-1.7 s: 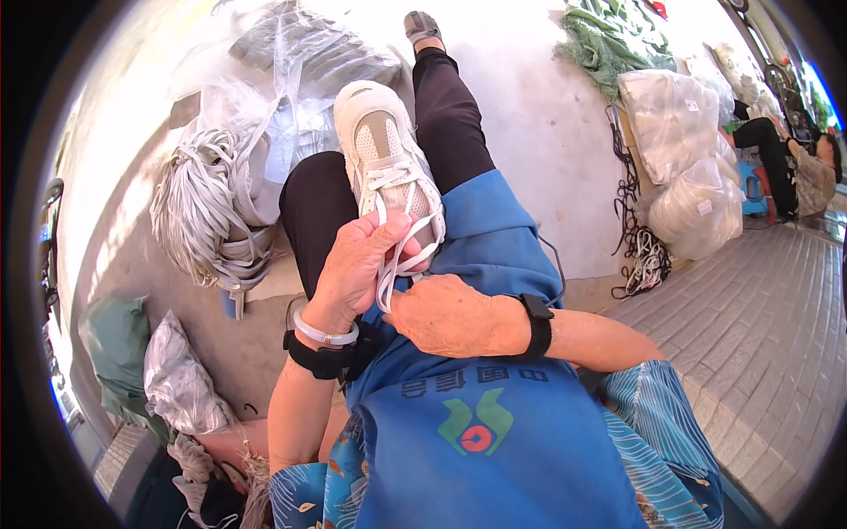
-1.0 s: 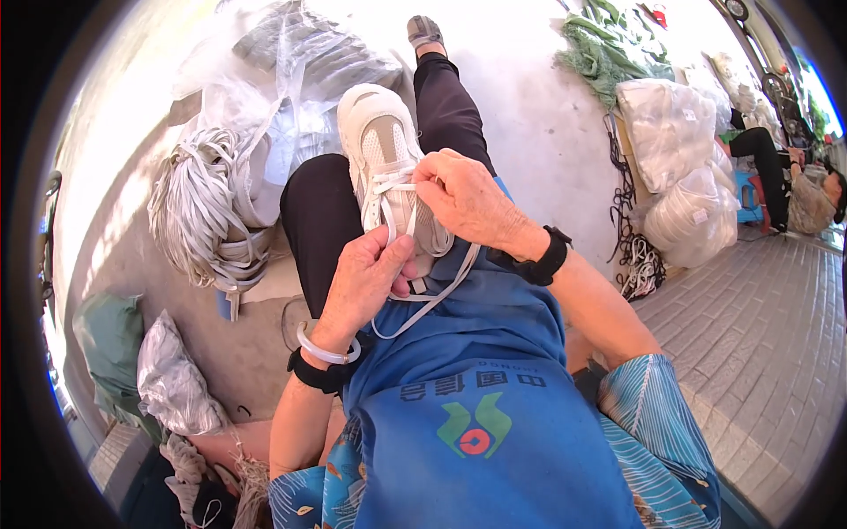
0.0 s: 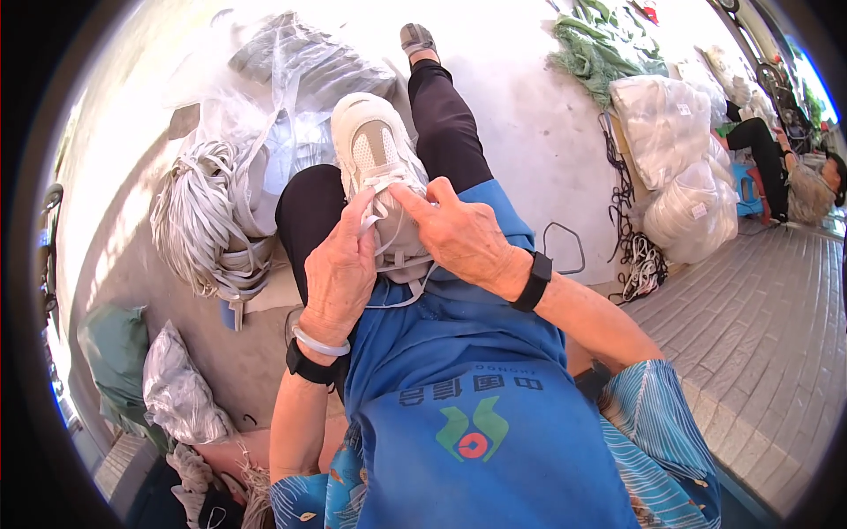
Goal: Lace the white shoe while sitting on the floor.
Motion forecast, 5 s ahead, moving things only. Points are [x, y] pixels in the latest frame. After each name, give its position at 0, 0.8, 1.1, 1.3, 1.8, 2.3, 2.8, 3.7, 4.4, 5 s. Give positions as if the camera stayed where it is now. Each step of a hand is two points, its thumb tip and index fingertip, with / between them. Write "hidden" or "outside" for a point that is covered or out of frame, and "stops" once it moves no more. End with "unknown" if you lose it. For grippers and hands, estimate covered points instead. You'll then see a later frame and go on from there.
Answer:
white shoelace: [390, 214] [392, 230] [402, 228] [408, 225] [392, 199] [398, 196] [391, 198] [394, 194] stops
left hand: [371, 228]/[372, 187] [379, 264]/[373, 271] [451, 294]/[449, 315] [414, 311]/[414, 343] [162, 390]/[168, 396] [136, 395]/[132, 378] [361, 247]/[365, 250] [348, 201]/[353, 205] [355, 201]/[357, 205] [356, 200]/[351, 205]
right hand: [425, 222]/[397, 186] [428, 299]/[420, 294] [396, 235]/[373, 247] [409, 228]/[391, 243] [510, 164]/[506, 174] [554, 132]/[552, 133] [461, 254]/[458, 241] [464, 256]/[461, 245] [445, 192]/[444, 194] [436, 180]/[438, 179]

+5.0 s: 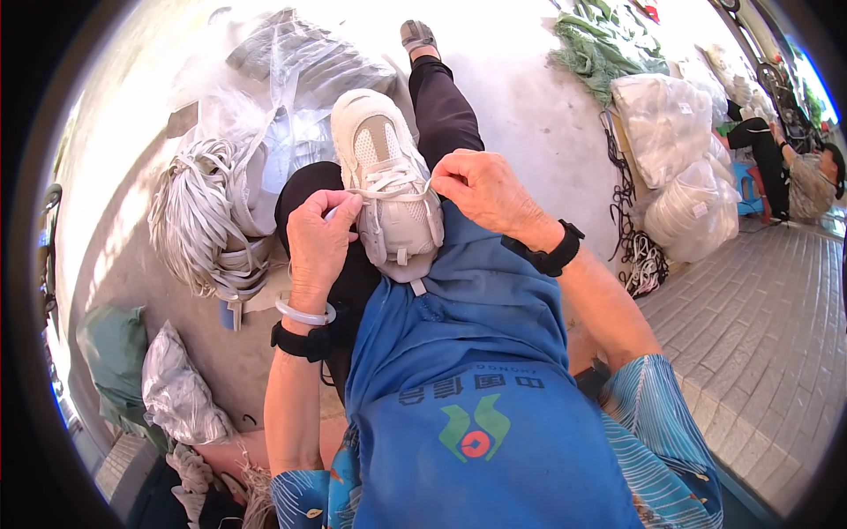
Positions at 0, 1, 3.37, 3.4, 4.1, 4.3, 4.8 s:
white sneaker: [385, 183] [385, 181] [364, 191] [361, 193] [385, 198] [385, 198] [390, 188]
white shoelace: [393, 189] [392, 183] [379, 188] [377, 189] [433, 255] [442, 260] [433, 313]
left hand: [355, 199]/[350, 205] [363, 196]/[354, 198] [347, 221]/[338, 215] [343, 226]/[332, 221] [559, 412]/[558, 410] [559, 427]/[560, 412] [368, 209]/[361, 198]
right hand: [437, 178]/[439, 178] [425, 179]/[437, 181] [389, 225]/[392, 223] [397, 232]/[400, 232] [447, 235]/[423, 269] [453, 273]/[446, 302] [416, 344]/[423, 355]

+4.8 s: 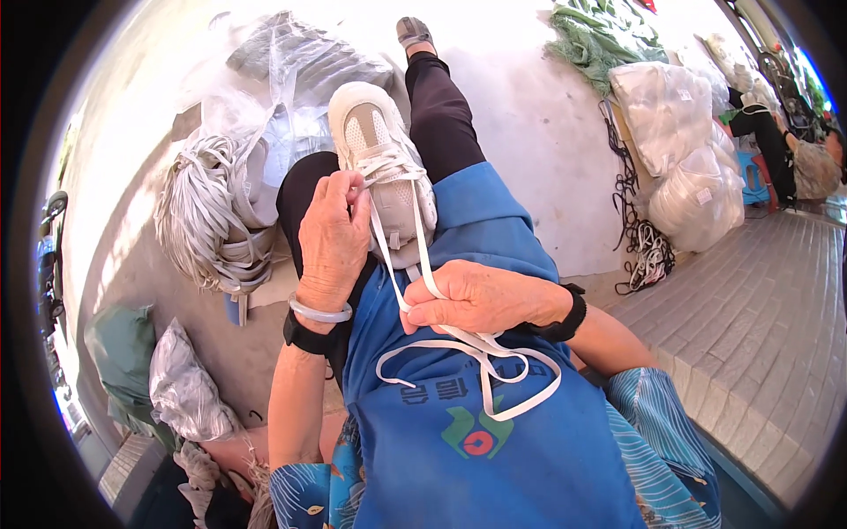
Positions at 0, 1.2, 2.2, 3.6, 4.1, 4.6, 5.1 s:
white shoelace: [423, 291] [445, 300] [413, 265] [420, 276] [417, 265] [414, 271] [394, 253]
left hand: [364, 193]/[356, 183] [337, 198]/[337, 207] [403, 223]/[407, 239] [377, 226]/[388, 239] [383, 222]/[392, 235] [383, 225]/[406, 242] [373, 251]/[402, 263]
right hand: [406, 320]/[415, 334] [440, 337]/[465, 339] [407, 180]/[410, 177] [425, 201]/[423, 182] [431, 204]/[417, 171] [424, 214]/[418, 178] [421, 244]/[408, 231]

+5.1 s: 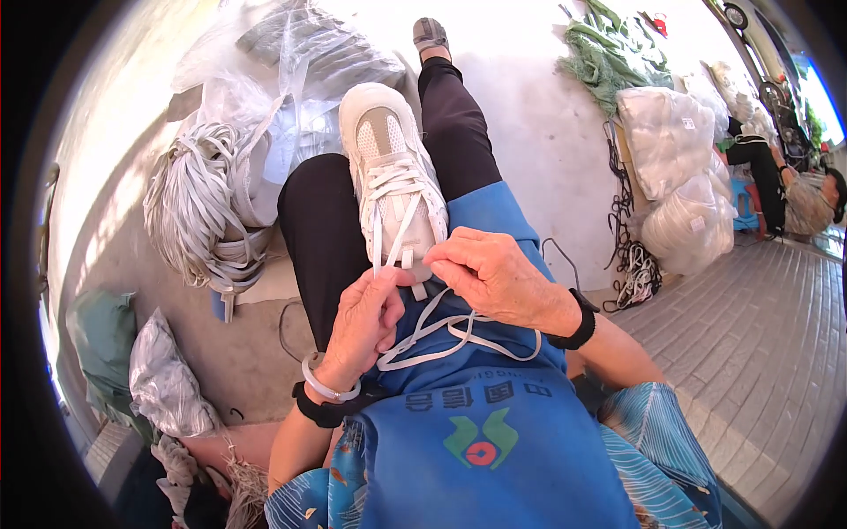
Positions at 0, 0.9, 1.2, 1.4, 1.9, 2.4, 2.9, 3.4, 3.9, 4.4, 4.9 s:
white shoelace: [408, 271] [401, 246] [402, 200] [403, 198] [406, 204] [405, 203] [406, 198] [405, 205] [406, 202] stops
left hand: [384, 267]/[412, 280] [377, 323]/[388, 360] [153, 350]/[172, 379] [124, 397]/[128, 399] [308, 245]/[303, 223] [359, 230]/[358, 226] [312, 230]/[310, 224] [346, 240]/[354, 231] [356, 234]/[354, 233] [354, 217]/[354, 223] [357, 205]/[355, 214]
right hand: [439, 265]/[426, 251] [424, 231]/[406, 254] [518, 177]/[511, 191] [550, 167]/[544, 175] [493, 178]/[487, 170] [462, 216]/[463, 209] [562, 177]/[556, 166] [464, 278]/[464, 267] [465, 272]/[470, 272] [526, 249]/[520, 239] [491, 257]/[484, 253]

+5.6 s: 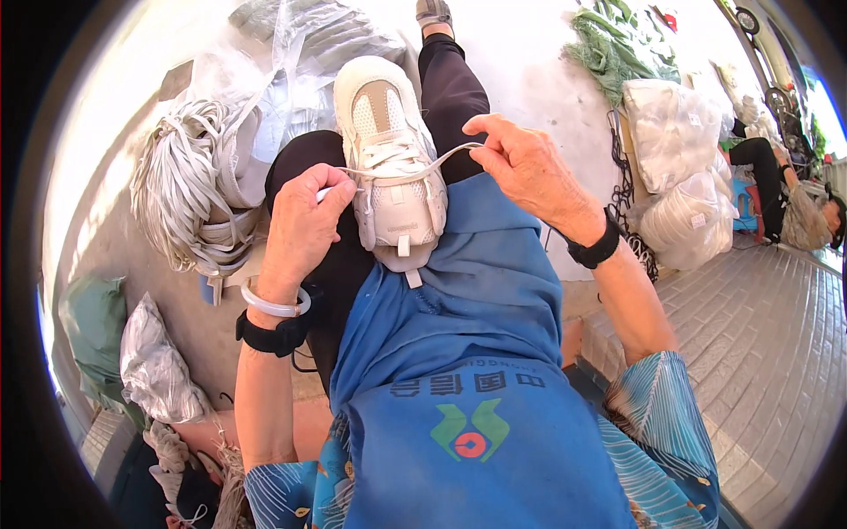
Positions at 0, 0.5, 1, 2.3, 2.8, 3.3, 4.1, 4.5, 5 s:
left hand: [354, 181]/[351, 196] [360, 181]/[357, 187] [362, 214]/[347, 183] [413, 246]/[421, 237] [375, 213]/[386, 198] [370, 267]/[374, 264] [374, 216]/[368, 214] [367, 205]/[363, 203] [370, 206]/[369, 202]
right hand: [481, 151]/[481, 153] [462, 171]/[460, 176] [445, 167]/[448, 172] [448, 194]/[436, 172] [437, 197]/[437, 186] [429, 301]/[431, 295] [456, 227]/[442, 224] [440, 223]/[429, 213] [436, 218]/[433, 213]

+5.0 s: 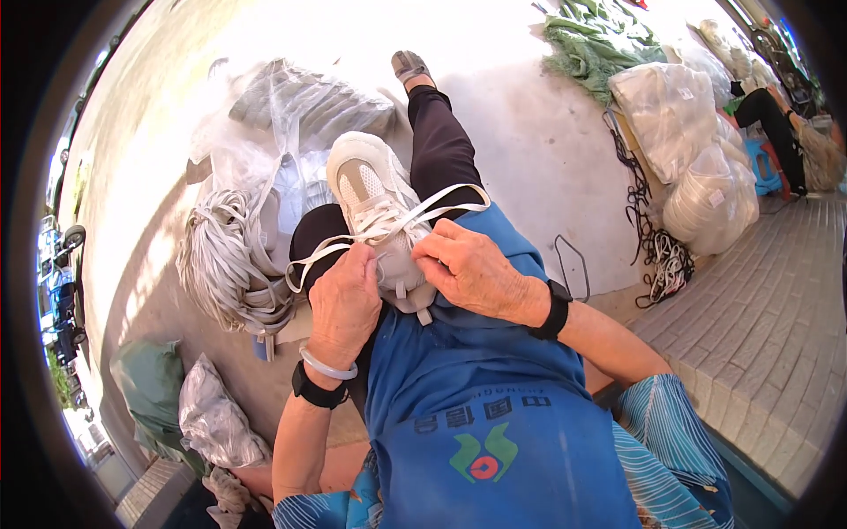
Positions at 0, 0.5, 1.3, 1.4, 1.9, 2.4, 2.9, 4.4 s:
white shoelace: [388, 227] [386, 226] [385, 222] [384, 221] [385, 219] [382, 223] [395, 250] [381, 220]
left hand: [372, 263]/[371, 260] [369, 254]/[365, 257] [376, 257]/[374, 251] [377, 257]/[376, 251] [383, 250]/[379, 247] [391, 258]/[385, 242] [589, 380]/[611, 358] [383, 247]/[374, 249]
right hand: [425, 264]/[422, 260] [421, 254]/[416, 247] [408, 244]/[409, 236] [408, 245]/[409, 236] [417, 246]/[417, 241] [423, 241]/[427, 236] [469, 211]/[442, 205] [411, 239]/[410, 235]

